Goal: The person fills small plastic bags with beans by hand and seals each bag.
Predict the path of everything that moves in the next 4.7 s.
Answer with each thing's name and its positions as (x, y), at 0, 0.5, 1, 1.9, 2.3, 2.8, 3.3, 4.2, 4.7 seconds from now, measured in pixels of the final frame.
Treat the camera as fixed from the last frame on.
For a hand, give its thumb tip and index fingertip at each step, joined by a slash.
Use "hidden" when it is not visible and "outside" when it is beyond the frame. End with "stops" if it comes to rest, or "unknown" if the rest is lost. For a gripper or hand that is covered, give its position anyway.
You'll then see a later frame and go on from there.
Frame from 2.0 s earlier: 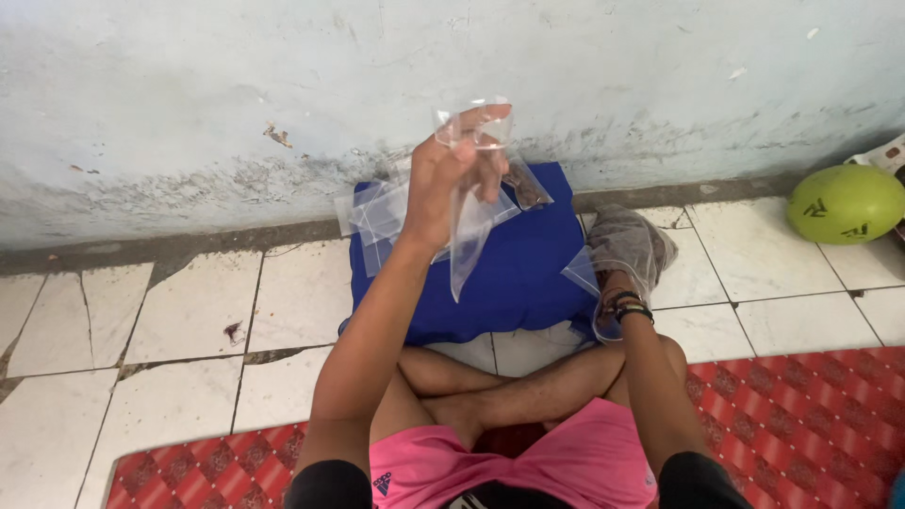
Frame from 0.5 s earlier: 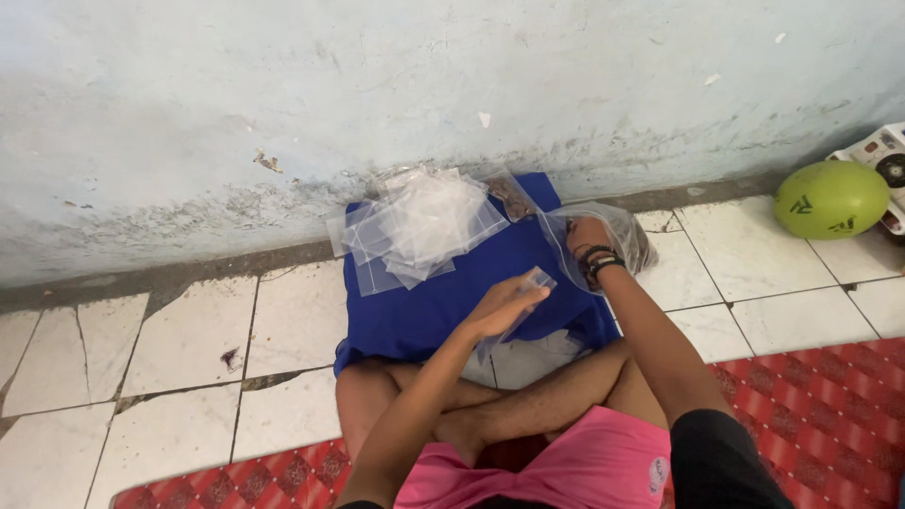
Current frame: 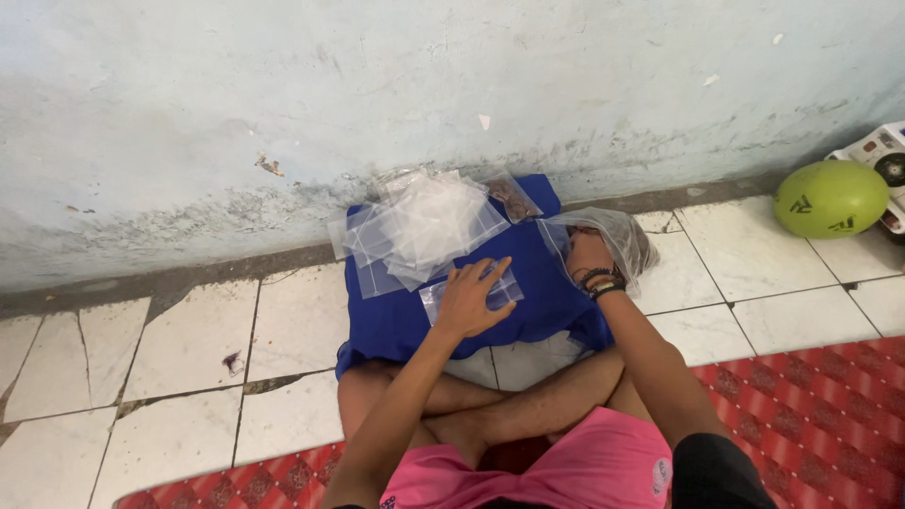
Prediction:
small clear zip bag: (471, 293) (498, 287) (503, 294) (514, 292) (529, 191) (527, 190) (538, 208) (522, 208) (517, 199)
handful of brown beans: hidden hidden (561, 282) (559, 273) (568, 159) (566, 144) (583, 149) (548, 132) (527, 136)
left hand: (514, 303)/(510, 258) (534, 297)/(526, 253) (541, 311)/(526, 269) (552, 319)/(537, 265) (563, 220)/(542, 142) (548, 195)/(530, 144) (552, 200)/(542, 154) (534, 180)/(526, 163) (524, 172)/(510, 139)
right hand: (569, 245)/(571, 245) (564, 253)/(565, 248) (546, 284)/(541, 274) (538, 285)/(534, 272) (556, 176)/(550, 157) (556, 160)/(544, 143) (559, 168)/(552, 163) (537, 142)/(529, 124) (521, 137)/(510, 115)

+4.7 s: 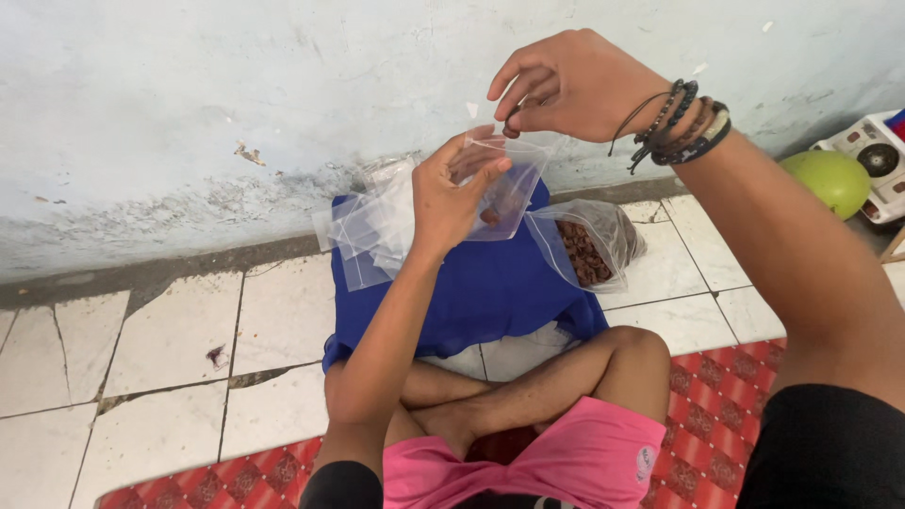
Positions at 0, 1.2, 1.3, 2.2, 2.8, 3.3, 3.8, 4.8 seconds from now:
small clear zip bag: (503, 188) (494, 194) (494, 194) (491, 208) (488, 210) (493, 213) (495, 234) (474, 228)
handful of brown beans: (513, 123) (506, 110) (505, 109) (496, 128) (499, 127) (501, 141) hidden hidden
left hand: (510, 160)/(496, 126) (497, 154)/(496, 143) (496, 152)/(495, 142) (493, 163)/(497, 144) (495, 171)/(494, 149) (499, 173)/(496, 152) (504, 196)/(501, 175) (478, 202)/(466, 183)
right hand: (507, 123)/(496, 100) (489, 134)/(483, 110) (485, 131)/(479, 106) (488, 126)/(486, 112) (495, 121)/(496, 111) (499, 145)/(499, 125) (503, 172)/(506, 144) (488, 172)/(480, 172)

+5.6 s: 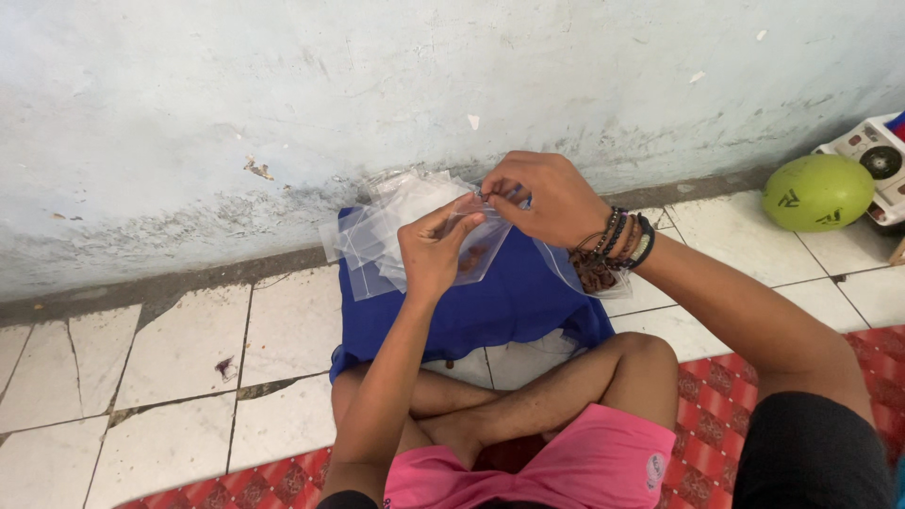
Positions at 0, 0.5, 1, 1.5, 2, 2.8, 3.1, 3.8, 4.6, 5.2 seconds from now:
small clear zip bag: (475, 243) (477, 248) (477, 248) (474, 248) (477, 236) (464, 281) (474, 260) (438, 277) (433, 278) (441, 274)
left hand: (485, 219)/(472, 198) (484, 208)/(475, 192) (480, 209)/(472, 197) (478, 208)/(467, 194) (503, 240)/(497, 216) (492, 245)/(484, 216) (499, 246)/(487, 217) (474, 272)/(450, 242) (474, 273)/(443, 220) (477, 264)/(446, 220)
right hand: (491, 196)/(488, 192) (486, 203)/(483, 194) (488, 199)/(487, 198) (495, 202)/(493, 205) (500, 220)/(499, 199) (499, 255)/(480, 241) (498, 252)/(488, 248) (524, 350)/(525, 358) (459, 369)/(457, 369) (469, 368)/(465, 363)

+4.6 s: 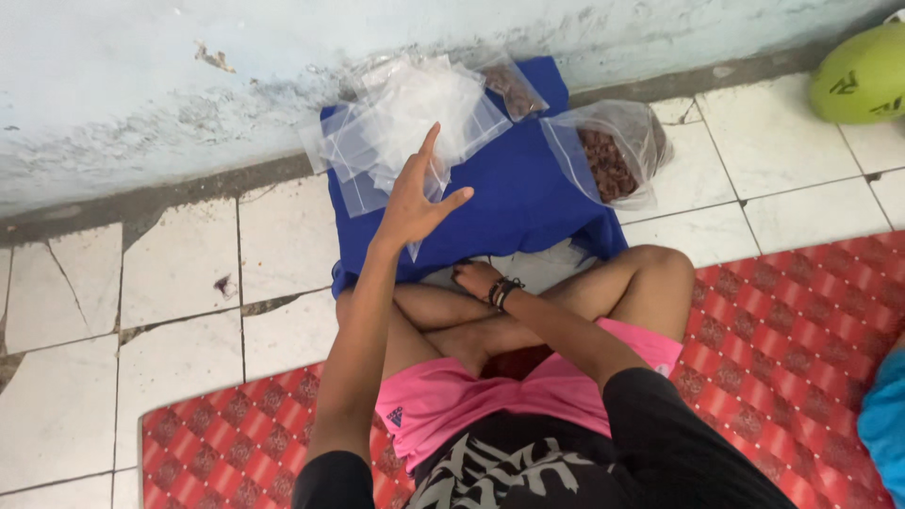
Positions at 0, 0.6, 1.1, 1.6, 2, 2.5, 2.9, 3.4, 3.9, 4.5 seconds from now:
small clear zip bag: (430, 195) (439, 190) (498, 241) (495, 230) (508, 236) (490, 216) (457, 204) stops
left hand: (476, 188)/(438, 125) (480, 178)/(442, 124) (526, 272)/(539, 206) (532, 256)/(538, 201) (546, 253)/(562, 225) (506, 236)/(499, 188) (484, 236)/(451, 191) (489, 231)/(451, 184) (487, 228)/(450, 181) (491, 222)/(452, 181)
right hand: (459, 280)/(457, 280) (469, 281)/(465, 276) (553, 229)/(550, 218) (539, 241)/(546, 232) (537, 261)/(539, 262) (561, 231)/(557, 218) (595, 181)/(596, 151) (588, 155)/(596, 145) (581, 146)/(589, 141) (570, 138)/(577, 144)

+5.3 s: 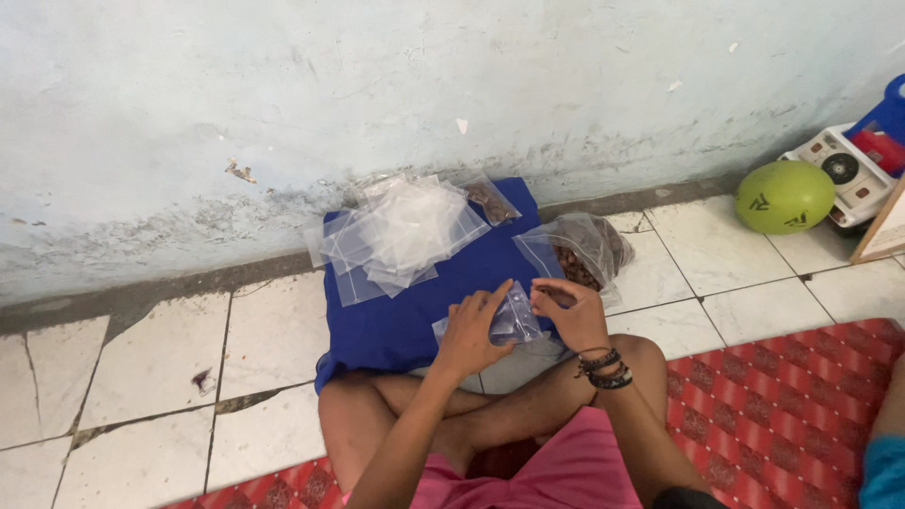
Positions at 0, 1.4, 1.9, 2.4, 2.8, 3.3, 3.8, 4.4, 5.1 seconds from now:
small clear zip bag: (495, 320) (513, 367) (504, 372) (494, 369) (497, 370) (496, 375) stops
handful of brown beans: (557, 297) (550, 350) (539, 359) (531, 359) (532, 354) (531, 365) (532, 370) (529, 373) (524, 368)
left hand: (512, 347)/(507, 281) (532, 393)/(538, 344) (531, 395)/(522, 377) (525, 387)/(502, 381) (528, 391)/(518, 378) (526, 393)/(513, 394) (528, 401)/(537, 378) (526, 409)/(529, 389) (522, 400)/(523, 372)
right hand: (528, 293)/(530, 282) (519, 364)/(539, 352) (514, 374)/(529, 368) (507, 366)/(520, 365) (506, 363)/(517, 360) (507, 371)/(501, 365) (510, 379)/(502, 373) stops

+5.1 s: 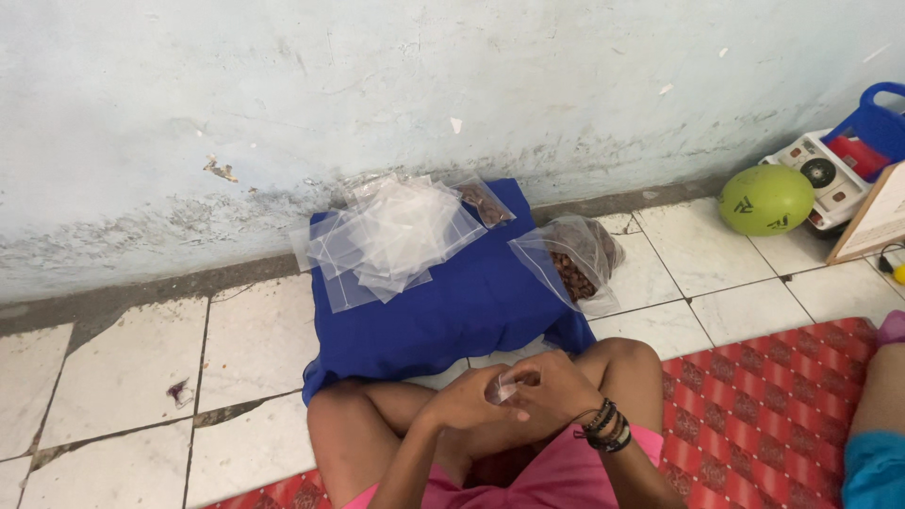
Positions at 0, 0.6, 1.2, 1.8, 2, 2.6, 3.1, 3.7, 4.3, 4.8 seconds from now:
small clear zip bag: (498, 390) (500, 382) (426, 312) (420, 322) stops
left hand: (528, 415)/(526, 383) (522, 396)/(519, 373) (452, 316)/(438, 284) (447, 326)/(439, 300) (446, 327)/(437, 300) (443, 329)/(437, 299) (444, 325)/(437, 298) (456, 319)/(430, 294) stops
right hand: (506, 389)/(500, 386) (511, 381)/(508, 369) (563, 283)/(563, 269) (557, 270)/(561, 273) (556, 264)/(562, 280) (546, 258)/(564, 267) (551, 236)/(571, 244) (537, 264)/(545, 259) (530, 262)/(533, 271) (532, 262)/(534, 274)

